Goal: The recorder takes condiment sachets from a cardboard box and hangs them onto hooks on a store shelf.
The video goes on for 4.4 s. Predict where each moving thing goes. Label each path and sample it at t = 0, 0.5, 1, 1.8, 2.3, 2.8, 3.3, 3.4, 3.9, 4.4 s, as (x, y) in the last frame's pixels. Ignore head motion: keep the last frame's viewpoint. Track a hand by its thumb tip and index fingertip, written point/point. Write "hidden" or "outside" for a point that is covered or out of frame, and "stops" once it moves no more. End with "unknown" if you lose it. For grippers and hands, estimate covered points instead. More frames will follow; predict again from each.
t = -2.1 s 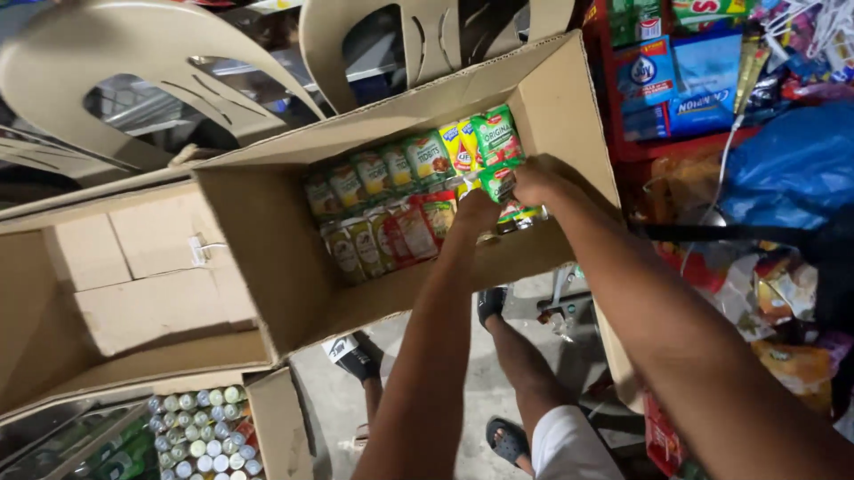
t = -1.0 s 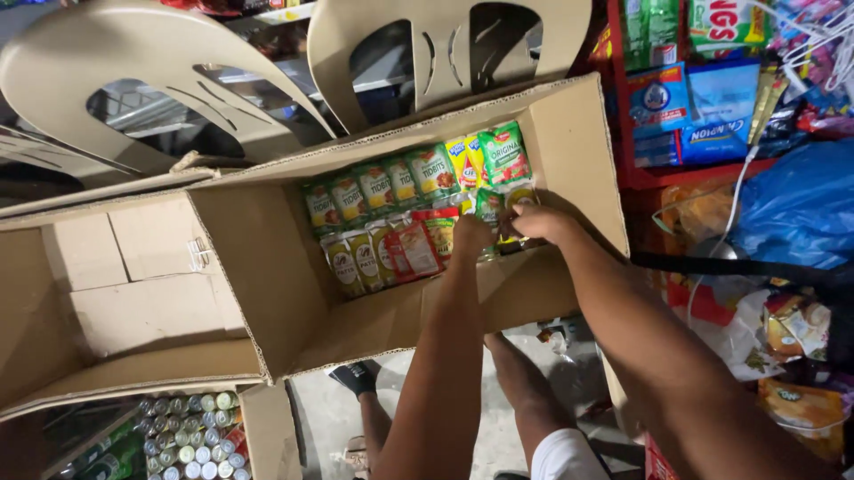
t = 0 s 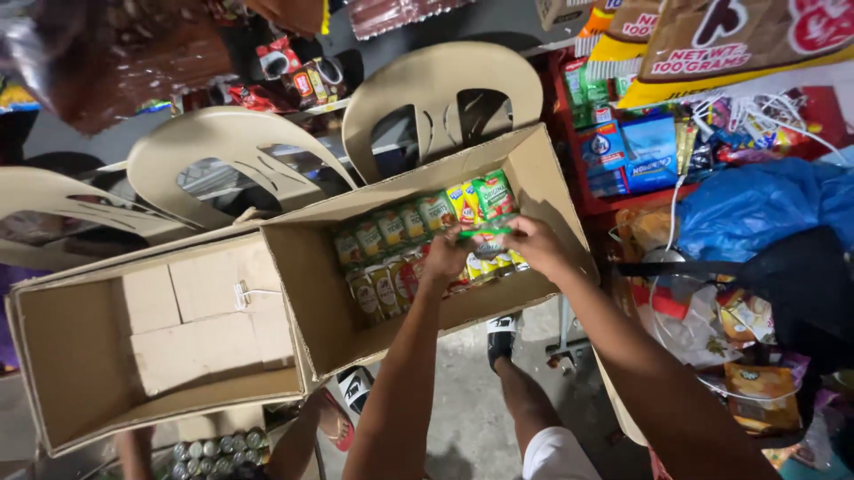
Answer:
green Del Monte sauce pouch: (486, 240) (439, 266) (399, 288) (399, 288) (399, 288) (399, 288) (399, 288) hidden hidden hidden
yellow UFC ketchup sachet: (464, 204) (464, 204) (443, 181) (422, 253) (435, 402) outside hidden hidden hidden hidden
left hand: (480, 238)/(478, 232) (434, 251)/(423, 243) (455, 227)/(451, 214) (470, 274)/(456, 247) (493, 320)/(486, 300) (454, 427)/(452, 401) outside outside outside outside
right hand: (499, 237)/(500, 233) (494, 232)/(489, 230) (473, 209)/(463, 191) (466, 263)/(459, 251) (501, 318)/(503, 294) (459, 416)/(466, 406) outside/(330, 459) outside outside outside

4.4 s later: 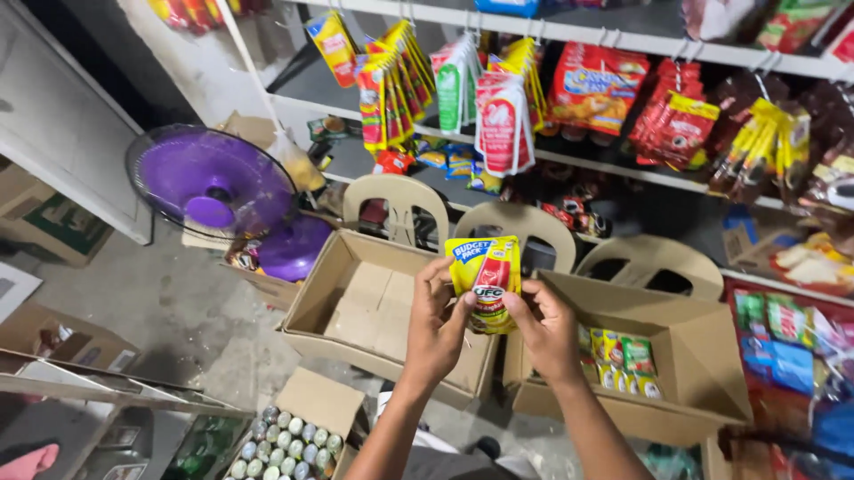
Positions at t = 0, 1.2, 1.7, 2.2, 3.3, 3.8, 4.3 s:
yellow UFC ketchup sachet: (486, 283) (275, 79) (273, 71) (301, 68) (329, 59) stops
left hand: (473, 295)/(452, 258) (269, 88)/(258, 59) (267, 79)/(252, 51) (298, 80)/(284, 48) (328, 120)/(314, 85) (371, 231)/(366, 209) (481, 314)/(476, 289)
right hand: (508, 299)/(504, 294) (294, 95)/(292, 77) (291, 87)/(287, 66) (313, 88)/(315, 65) (345, 122)/(345, 95) (387, 229)/(387, 216) (523, 328)/(520, 318)

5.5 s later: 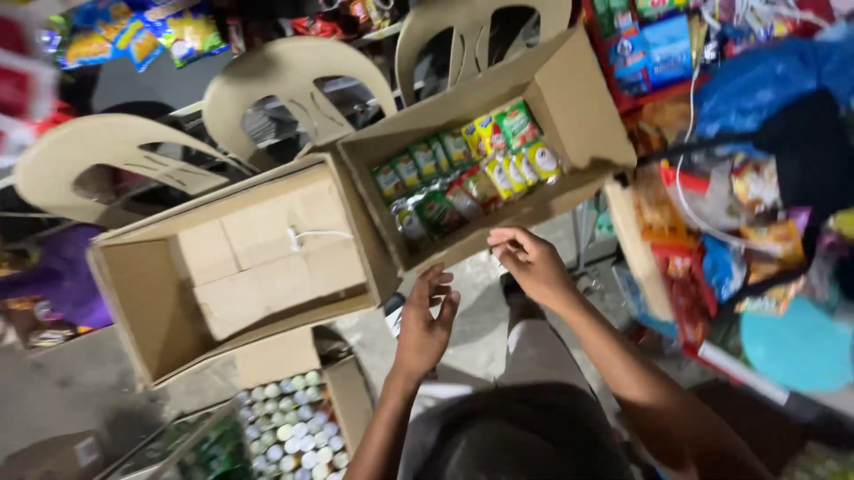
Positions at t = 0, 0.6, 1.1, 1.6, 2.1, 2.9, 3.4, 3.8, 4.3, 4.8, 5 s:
yellow UFC ketchup sachet: (490, 135) (490, 135) (490, 135) (467, 84) (464, 85) (480, 103) (507, 138) (522, 170) (517, 247) (457, 343) (447, 366)
left hand: (454, 290)/(440, 261) (483, 139)/(476, 125) (470, 119)/(463, 114) (479, 98)/(458, 96) (484, 101)/(482, 98) (477, 118)/(477, 120) (500, 148)/(494, 148) (517, 198)/(510, 189) (509, 273)/(505, 254) (448, 378)/(451, 360) (436, 414)/(442, 393)
right hand: (499, 250)/(494, 234) (507, 127)/(501, 115) (489, 106)/(487, 103) (489, 106)/(478, 93) (491, 100)/(485, 88) (496, 120)/(486, 112) (516, 130)/(514, 121) (532, 146)/(530, 142) (537, 246)/(524, 235) (486, 371)/(483, 349) (488, 380)/(487, 364)

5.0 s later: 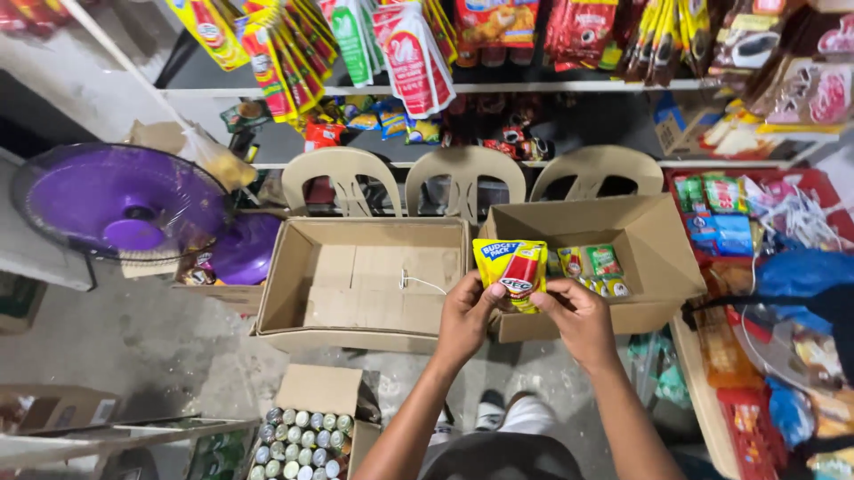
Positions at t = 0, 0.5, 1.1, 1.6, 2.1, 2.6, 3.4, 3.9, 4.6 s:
yellow UFC ketchup sachet: (511, 273) (487, 264) (301, 187) (151, 92) (133, 67) (134, 61) (185, 29) (191, 33) (203, 35)
left hand: (499, 286)/(504, 284) (481, 289)/(437, 245) (311, 199)/(284, 162) (169, 111)/(130, 67) (149, 81)/(117, 41) (151, 75)/(121, 37) (207, 59)/(180, 16) (212, 84)/(185, 38) (306, 222)/(301, 187)
right hand: (535, 297)/(537, 291) (519, 285)/(518, 279) (349, 202)/(348, 174) (199, 110)/(191, 76) (177, 82)/(166, 47) (176, 76)/(165, 41) (219, 58)/(209, 20) (235, 77)/(227, 34) (335, 214)/(336, 196)

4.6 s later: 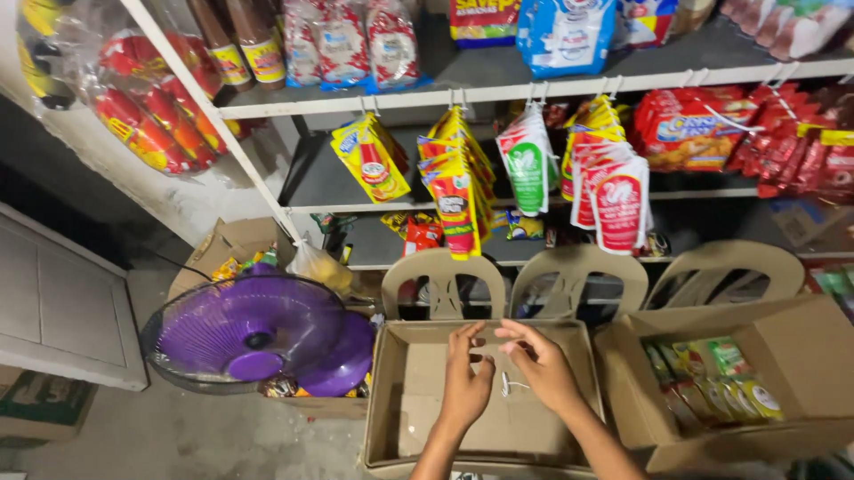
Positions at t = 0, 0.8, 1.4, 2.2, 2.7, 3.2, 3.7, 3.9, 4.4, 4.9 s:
green Del Monte sauce pouch: (727, 357) (727, 357) (727, 357) (727, 357) (727, 357) (727, 357) (727, 357) (727, 357) (719, 318) (715, 320)
left hand: (485, 362)/(481, 322) outside/(720, 441) (659, 457)/(650, 413) (585, 388)/(590, 351) (806, 424)/(805, 381) outside (829, 454)/(816, 421) (793, 414)/(782, 390) (702, 359)/(694, 344) (683, 350)/(668, 333)
right hand: (509, 347)/(504, 323) (775, 466)/(759, 437) (678, 416)/(664, 389) (604, 383)/(602, 362) (835, 412)/(827, 384) outside (830, 414)/(816, 402) (772, 393)/(764, 384) (727, 336)/(724, 329) (700, 334)/(698, 324)

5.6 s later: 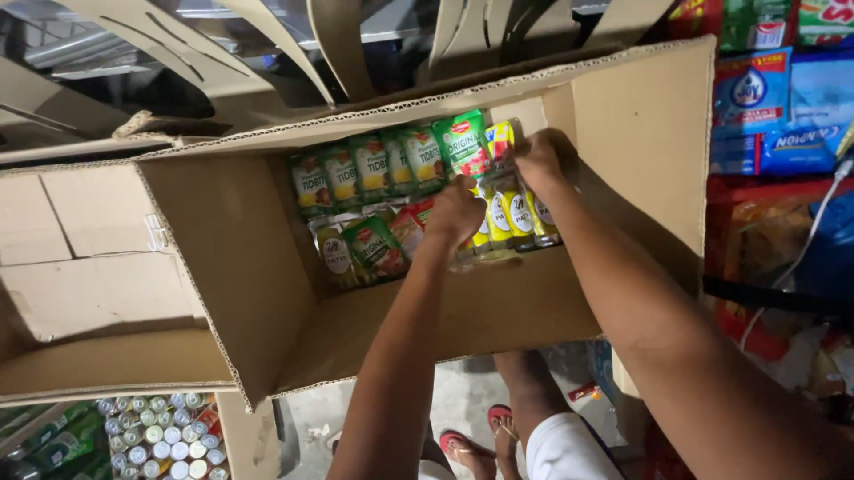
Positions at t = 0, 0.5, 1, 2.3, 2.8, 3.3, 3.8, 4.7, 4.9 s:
yellow UFC ketchup sachet: (502, 144) (500, 158) (496, 306) hidden hidden hidden hidden hidden hidden
left hand: (475, 201)/(470, 183) (491, 218)/(478, 185) (499, 323)/(500, 289) unknown
right hand: (511, 156)/(528, 137) (514, 165)/(524, 163) (523, 291)/(521, 268) unknown

